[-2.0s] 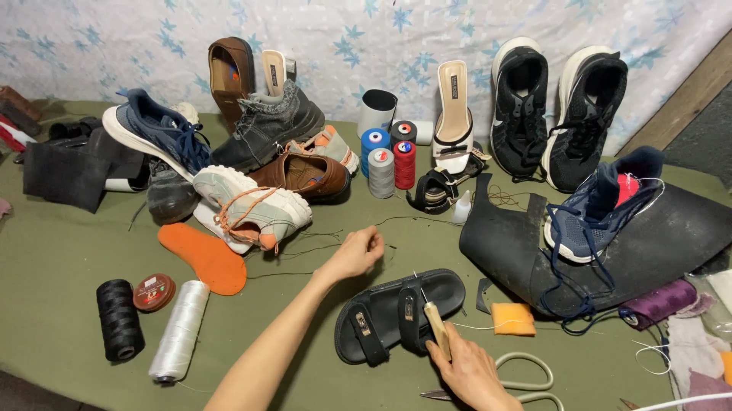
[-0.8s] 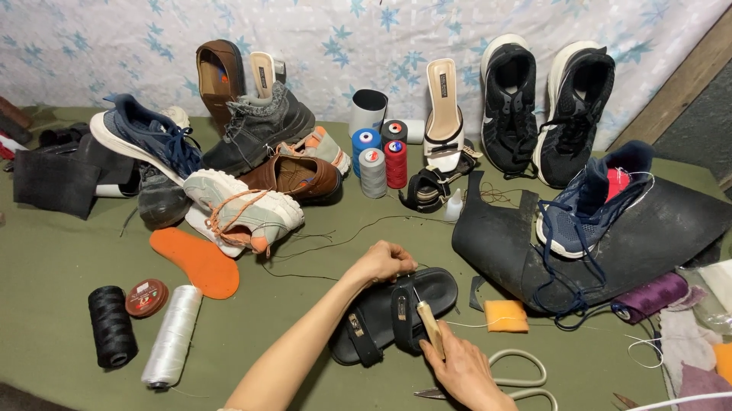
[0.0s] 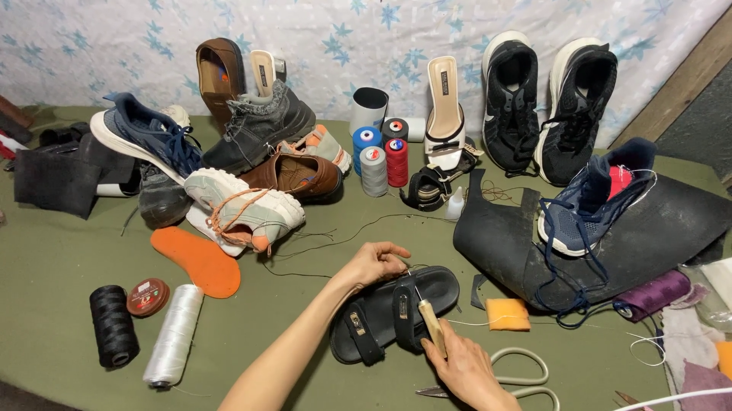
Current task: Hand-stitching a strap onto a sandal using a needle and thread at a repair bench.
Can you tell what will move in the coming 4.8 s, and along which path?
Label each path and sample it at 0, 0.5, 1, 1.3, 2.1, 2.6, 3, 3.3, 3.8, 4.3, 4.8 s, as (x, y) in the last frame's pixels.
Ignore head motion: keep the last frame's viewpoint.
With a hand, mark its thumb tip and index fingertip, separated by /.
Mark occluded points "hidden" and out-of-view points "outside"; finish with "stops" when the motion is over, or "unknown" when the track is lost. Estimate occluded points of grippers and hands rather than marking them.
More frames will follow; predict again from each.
black two-strap sandal: (395, 314) (395, 314) (395, 314) (395, 314) (396, 315) (399, 318) (405, 324) (409, 328) stops
wooden-handled stitching awl: (429, 316) (428, 316) (428, 315) (428, 316) (429, 317) (433, 322) (439, 328) (444, 336) (448, 348) stops
long strand of black thread: (318, 275) (319, 274) (319, 274) (318, 275) (318, 275) (322, 277) (332, 286) (338, 288) stops
left hand: (402, 267)/(408, 258) (403, 271)/(411, 262) (406, 272)/(417, 269) (405, 273)/(414, 271) (403, 272)/(405, 272) (406, 275)/(405, 275) (413, 285)/(413, 287) (418, 295)/(421, 297) stops
right hand: (425, 343)/(439, 326) (425, 343)/(438, 324) (425, 343)/(438, 324) (425, 343)/(438, 327) (426, 344)/(439, 328) (433, 339)/(440, 341) (432, 335)/(445, 286) (441, 333)/(439, 290) (439, 303)/(430, 296) (431, 296)/(432, 299) (447, 328)/(460, 339)

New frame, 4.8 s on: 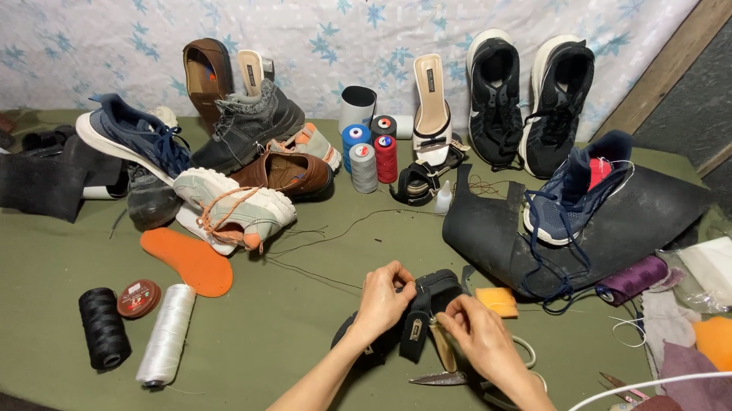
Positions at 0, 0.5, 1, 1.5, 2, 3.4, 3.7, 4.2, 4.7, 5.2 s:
black two-strap sandal: (403, 320) (400, 316) (387, 307) (384, 307) (382, 306) (389, 310) stops
wooden-handled stitching awl: (439, 336) (433, 320) (417, 299) (412, 294) (410, 290) (420, 302) (420, 303) (419, 305) stops
long strand of black thread: (329, 282) (329, 281) (312, 274) (308, 273) (309, 273) (319, 275) (323, 277) stops
left hand: (409, 286)/(411, 289) (402, 279)/(404, 279) (390, 264)/(392, 264) (385, 266)/(386, 266) (382, 266)/(382, 264) (392, 253)/(393, 266) (403, 293)/(391, 281) (405, 288)/(390, 279) (397, 294)/(396, 278) (404, 291)/(395, 276)
right hand: (437, 314)/(450, 325) (426, 318)/(432, 288) (411, 297)/(406, 262) (409, 292)/(401, 261) (403, 286)/(393, 262) (416, 300)/(402, 266) (416, 300)/(402, 267) (416, 303)/(403, 268) (416, 305)/(408, 270) (419, 310)/(408, 271)

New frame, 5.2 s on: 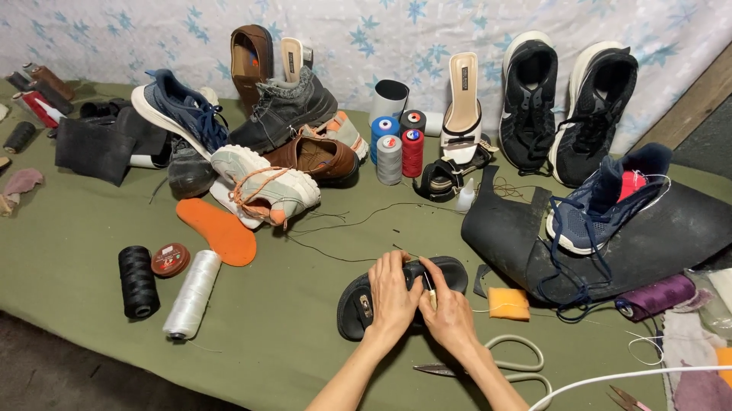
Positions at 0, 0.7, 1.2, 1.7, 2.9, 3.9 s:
left hand: (416, 279)/(409, 263) (401, 251)/(418, 247) (409, 256)/(409, 259) (411, 269)/(410, 264) (404, 287)/(398, 267) (415, 258)/(406, 266)
right hand: (429, 299)/(422, 261) (428, 298)/(421, 259) (428, 296)/(421, 258) (428, 296)/(438, 266) (423, 290)/(440, 293) (431, 308)/(437, 305)

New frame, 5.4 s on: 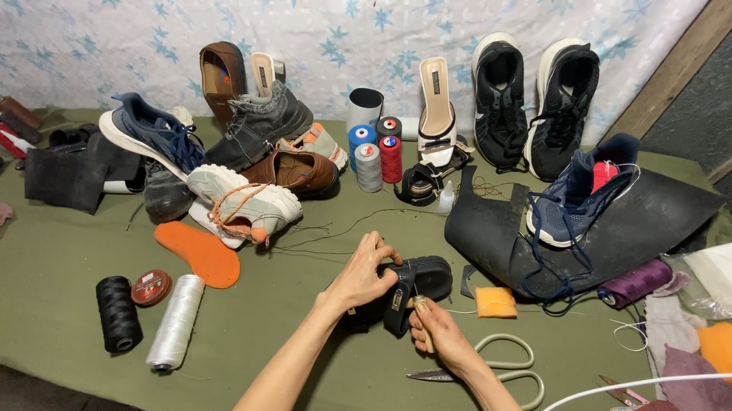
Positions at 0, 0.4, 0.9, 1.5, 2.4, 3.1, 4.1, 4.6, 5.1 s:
right hand: (417, 305)/(408, 309) (420, 309)/(420, 310) (420, 306)/(410, 314) (419, 310)/(412, 318) (422, 316)/(422, 319) (424, 312)/(412, 324) (425, 317)/(421, 327) (427, 322)/(432, 325) (428, 324)/(434, 322)

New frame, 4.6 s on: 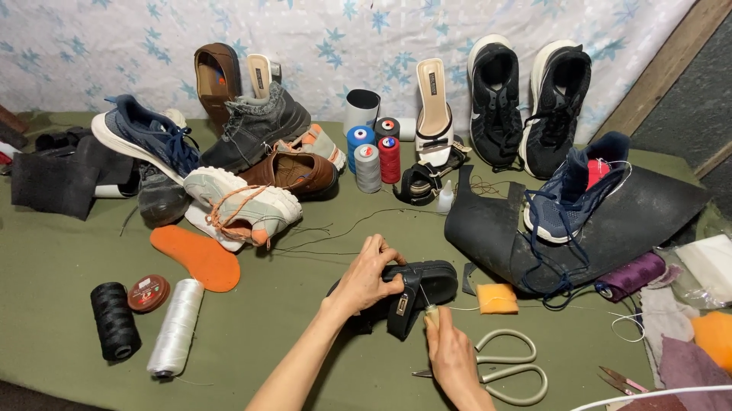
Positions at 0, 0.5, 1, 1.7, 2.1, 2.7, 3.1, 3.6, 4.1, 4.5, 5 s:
black two-strap sandal: (396, 297) (396, 298) (394, 295) (393, 296) (393, 293) (378, 275) (366, 264) stops
wooden-handled stitching awl: (432, 316) (434, 317) (435, 316) (434, 314) (432, 310) (420, 290) (402, 281) stops
long strand of black thread: (327, 253) (328, 254) (327, 250) (326, 252) (327, 252) (321, 248) (314, 242) stops
left hand: (398, 277)/(401, 266) (398, 278)/(400, 266) (397, 276)/(399, 265) (396, 275)/(398, 264) (396, 271)/(397, 262) (383, 252)/(380, 238) (370, 241)/(366, 226) stops
right hand: (430, 321)/(435, 324) (431, 323)/(437, 321) (431, 320)/(438, 333) (429, 321)/(439, 327) (432, 307)/(424, 322) (418, 290)/(425, 307) (399, 275)/(396, 289) (400, 275)/(396, 291) (402, 281)/(406, 292) (401, 282)/(407, 296) (403, 280)/(397, 293)

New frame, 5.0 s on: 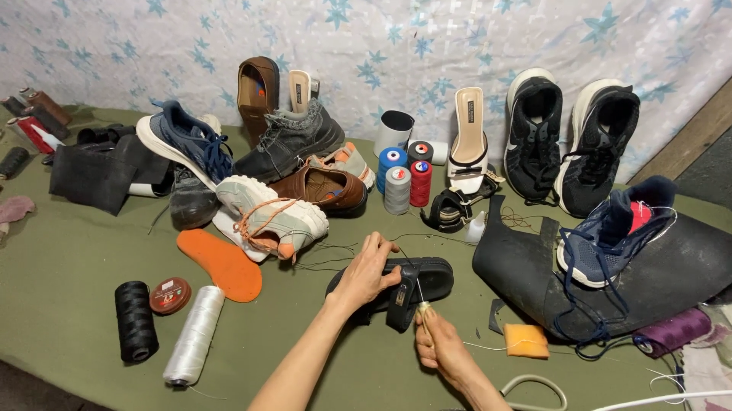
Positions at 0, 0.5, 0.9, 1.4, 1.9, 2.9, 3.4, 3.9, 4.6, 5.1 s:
black two-strap sandal: (391, 290) (392, 290) (381, 294) stops
wooden-handled stitching awl: (426, 314) (428, 314) (432, 335) (447, 318) (443, 315) (444, 310) (448, 313) (446, 317) (434, 303) (491, 316)
long strand of black thread: (340, 260) (341, 260) (378, 247) (374, 249) (362, 249) stops
left hand: (398, 269)/(393, 254) (400, 269)/(394, 254) (371, 265)/(369, 259) (353, 239)/(357, 235) (396, 278)/(396, 268) (403, 287)/(395, 265) (402, 290)/(380, 267) (412, 282)/(411, 276) (409, 280)/(407, 279) (418, 285)/(416, 282)
right hand: (428, 311)/(421, 325) (432, 309)/(423, 322) (426, 342)/(435, 345) (443, 325)/(454, 333) (438, 320)/(446, 330) (438, 314)/(445, 326) (445, 314)/(456, 337) (443, 313)/(444, 339) (429, 310)/(442, 310) (487, 323)/(494, 301)

